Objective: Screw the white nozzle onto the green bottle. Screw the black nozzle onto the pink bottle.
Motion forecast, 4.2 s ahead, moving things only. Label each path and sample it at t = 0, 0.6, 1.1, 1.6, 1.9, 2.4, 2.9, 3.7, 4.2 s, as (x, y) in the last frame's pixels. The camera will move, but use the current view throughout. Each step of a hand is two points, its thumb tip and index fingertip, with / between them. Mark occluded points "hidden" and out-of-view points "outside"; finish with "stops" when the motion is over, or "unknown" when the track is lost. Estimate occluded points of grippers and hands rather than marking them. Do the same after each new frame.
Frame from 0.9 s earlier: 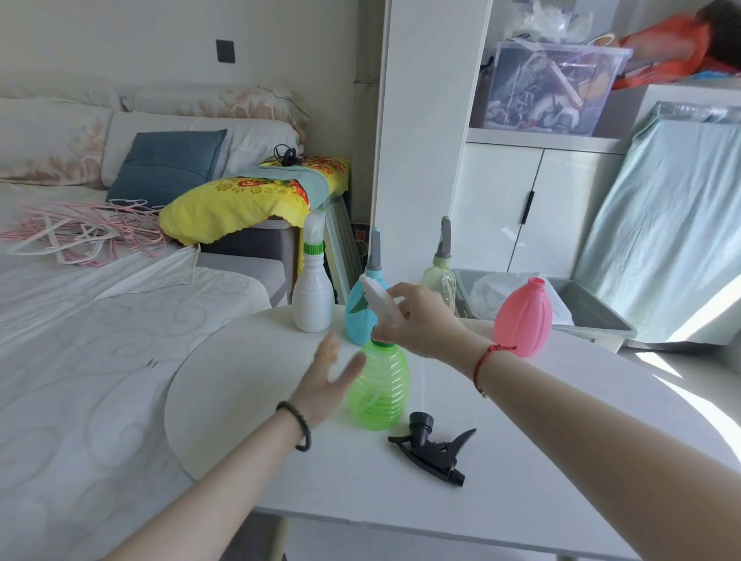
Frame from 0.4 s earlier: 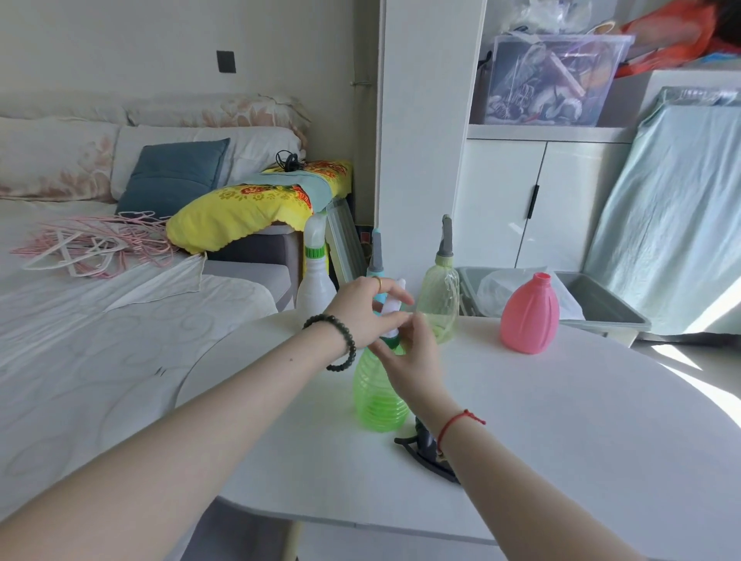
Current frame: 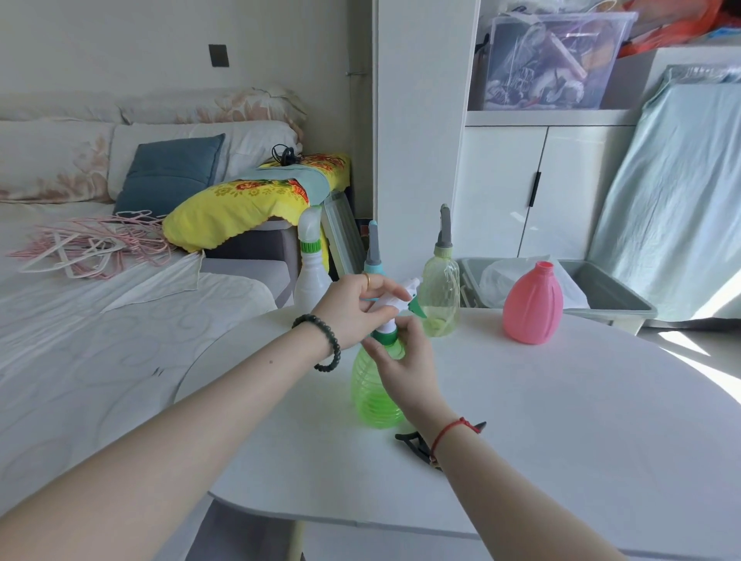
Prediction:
green ribbed bottle: (376, 389) (377, 389) (377, 390) (377, 389) (379, 387) (383, 379) (485, 316) (503, 318) (503, 318)
white spray nozzle: (395, 305) (396, 306) (394, 304) (394, 306) (396, 305) (392, 306) (489, 241) (520, 247) (520, 247)
pink bottle: (533, 304) (533, 304) (533, 304) (533, 304) (533, 304) (533, 304) (533, 304) (591, 306) (393, 353)
left hand: (398, 307)/(412, 299) (400, 308)/(414, 299) (399, 308)/(411, 300) (398, 308)/(410, 301) (404, 309)/(415, 297) (403, 395)/(375, 332) (511, 323)/(472, 284) (527, 316)/(496, 299) (416, 375)/(374, 319)
right hand: (363, 336)/(377, 325) (371, 335)/(373, 319) (364, 339)/(376, 322) (370, 335)/(374, 323) (367, 337)/(374, 322) (418, 333)/(418, 318) (506, 297)/(560, 257) (583, 310)/(587, 267) (456, 426)/(426, 362)

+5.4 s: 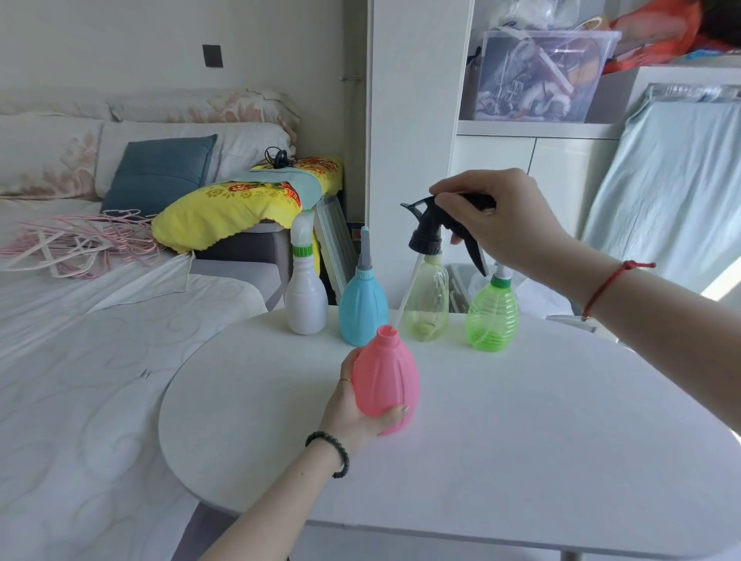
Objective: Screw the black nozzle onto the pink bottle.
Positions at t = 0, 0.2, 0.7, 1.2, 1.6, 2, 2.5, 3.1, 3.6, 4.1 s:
pink bottle: (386, 381) (384, 380) (384, 383) (385, 383) (386, 384) (387, 383) (390, 384) (437, 388) (587, 319) (566, 318)
black spray nozzle: (440, 222) (411, 263) (397, 310) (399, 323) (391, 312) (394, 313) (395, 311) (439, 312) (595, 258) (575, 264)
left hand: (410, 413)/(375, 348) (410, 410)/(371, 347) (408, 407)/(371, 346) (411, 407)/(374, 345) (412, 409)/(373, 346) (413, 408)/(375, 345) (416, 408)/(377, 345) (432, 389)/(415, 348) (576, 340)/(549, 317) (563, 345)/(539, 324)
right hand: (441, 195)/(428, 196) (406, 251)/(395, 245) (399, 309)/(378, 300) (418, 286)/(380, 294) (372, 296)/(415, 317) (393, 315)/(380, 289) (391, 308)/(391, 288) (414, 414)/(449, 346) (565, 341)/(601, 297) (551, 337)/(582, 298)

